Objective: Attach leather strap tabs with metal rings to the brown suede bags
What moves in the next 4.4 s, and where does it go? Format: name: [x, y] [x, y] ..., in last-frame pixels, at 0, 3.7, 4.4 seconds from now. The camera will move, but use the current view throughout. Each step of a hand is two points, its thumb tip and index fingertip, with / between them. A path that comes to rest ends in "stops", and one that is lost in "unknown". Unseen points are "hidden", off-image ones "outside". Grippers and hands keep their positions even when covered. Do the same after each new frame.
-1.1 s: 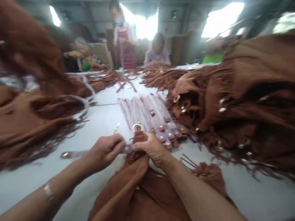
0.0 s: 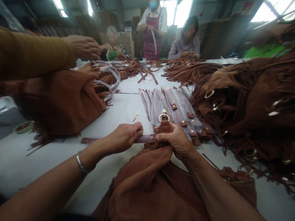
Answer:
brown suede fringed bag: [152, 187] [138, 191] [144, 195]
plastic-wrapped leather strap: [104, 141] [88, 157] [96, 165]
left hand: [141, 132]/[138, 135] [151, 136]/[145, 135] [144, 150]/[148, 145]
right hand: [156, 137]/[158, 127] [147, 128]/[142, 132] [151, 136]/[152, 149]

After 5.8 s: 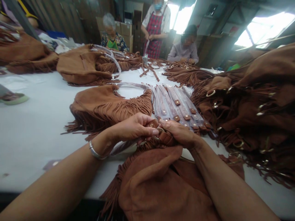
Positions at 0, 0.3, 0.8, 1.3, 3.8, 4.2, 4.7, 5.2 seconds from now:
brown suede fringed bag: [164, 184] [169, 181] [168, 179] [168, 187] [168, 172] [162, 171] [159, 178] [161, 180]
plastic-wrapped leather strap: [118, 149] [130, 159] [130, 157] [127, 159] [140, 151] [124, 149] [116, 147] [119, 148]
left hand: [161, 132]/[156, 133] [166, 124]/[161, 126] [163, 123]/[162, 127] [164, 127]/[159, 129] [165, 122]/[157, 128] [160, 123]/[157, 129] [156, 129]/[155, 133] [157, 131]/[155, 135]
right hand: [159, 119]/[158, 134] [167, 117]/[160, 129] [168, 124]/[161, 129] [165, 124]/[163, 132] [157, 131]/[158, 128] [159, 128]/[162, 128] [159, 132]/[160, 131] [161, 131]/[162, 130]

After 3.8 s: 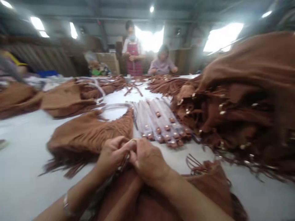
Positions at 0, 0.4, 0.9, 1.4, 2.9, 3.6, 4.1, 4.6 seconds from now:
brown suede fringed bag: [143, 200] [136, 201] [132, 210] [136, 212] [131, 217] outside outside outside
plastic-wrapped leather strap: [106, 183] [82, 188] [76, 187] [80, 187] [77, 188] [76, 191] [78, 189] [77, 191]
left hand: [133, 143]/[128, 150] [123, 147]/[125, 152] [122, 153]/[125, 157] [124, 155]/[126, 158] [121, 162]/[119, 164] [118, 161]/[117, 162] [118, 157]/[113, 160] [119, 164]/[116, 165]
right hand: [130, 153]/[132, 148] [132, 149]/[135, 148] [132, 153]/[133, 151] [134, 151]/[136, 150] [129, 155]/[133, 154] [129, 159]/[131, 159] [128, 164]/[130, 159] [127, 164]/[132, 160]

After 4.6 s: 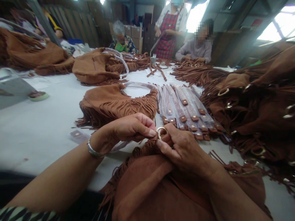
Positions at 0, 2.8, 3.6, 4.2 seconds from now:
brown suede fringed bag: [161, 190] [181, 188] [166, 192] [165, 194]
plastic-wrapped leather strap: [118, 147] hidden [144, 139] [100, 133]
right hand: [159, 139]/[164, 138] [159, 141]/[162, 140] [156, 146]/[158, 142] [156, 143]/[159, 143]

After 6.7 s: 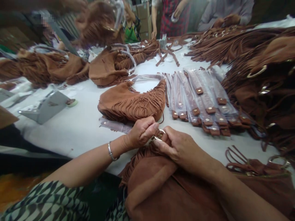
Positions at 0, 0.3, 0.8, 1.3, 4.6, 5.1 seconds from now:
brown suede fringed bag: [173, 190] [176, 194] [151, 187] outside [215, 190] [215, 202]
plastic-wrapped leather strap: [124, 128] [125, 124] [124, 128] [94, 109] [150, 119] [149, 118]
left hand: [157, 125]/[152, 133] [158, 132]/[152, 135] [115, 136]/[121, 143] [96, 82]/[87, 87] [224, 135]/[218, 135] [224, 141]/[214, 146]
right hand: [156, 143]/[163, 142] [156, 149]/[159, 146] [155, 158]/[157, 156] [165, 163]/[161, 134] [251, 137]/[253, 143] [287, 154]/[254, 148]

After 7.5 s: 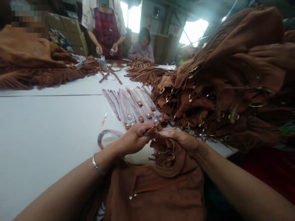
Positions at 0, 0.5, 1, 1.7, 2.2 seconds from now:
brown suede fringed bag: [157, 190] [158, 190] [158, 190] [159, 181] [161, 182]
left hand: [156, 136]/[155, 139] [154, 137]/[153, 141] [160, 132]/[153, 137] [156, 136]/[156, 133] [157, 139]/[157, 135]
right hand: [162, 135]/[153, 145] [158, 140]/[154, 153] [158, 139]/[155, 143] [164, 134]/[162, 138] [167, 136]/[164, 139]

